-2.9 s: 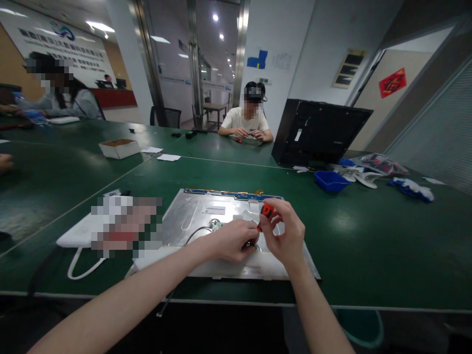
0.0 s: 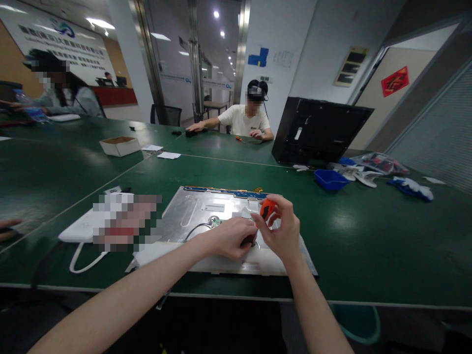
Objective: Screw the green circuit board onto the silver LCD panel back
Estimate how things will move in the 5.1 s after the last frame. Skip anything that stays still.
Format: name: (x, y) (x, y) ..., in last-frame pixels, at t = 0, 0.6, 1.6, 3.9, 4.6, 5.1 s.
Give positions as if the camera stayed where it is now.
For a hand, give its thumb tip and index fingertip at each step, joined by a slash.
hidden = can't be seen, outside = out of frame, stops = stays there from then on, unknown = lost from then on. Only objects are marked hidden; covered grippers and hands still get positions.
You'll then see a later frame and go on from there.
right hand: (254, 216)/(266, 199) (258, 214)/(266, 200) stops

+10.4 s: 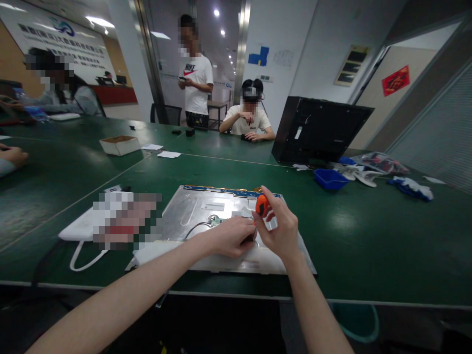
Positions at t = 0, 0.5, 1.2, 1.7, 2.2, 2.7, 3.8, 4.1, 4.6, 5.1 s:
right hand: (257, 213)/(260, 188) (260, 214)/(264, 188) (258, 215)/(261, 190) (262, 215)/(268, 189) (263, 214)/(269, 190) (260, 216)/(264, 193) (257, 215)/(263, 197) stops

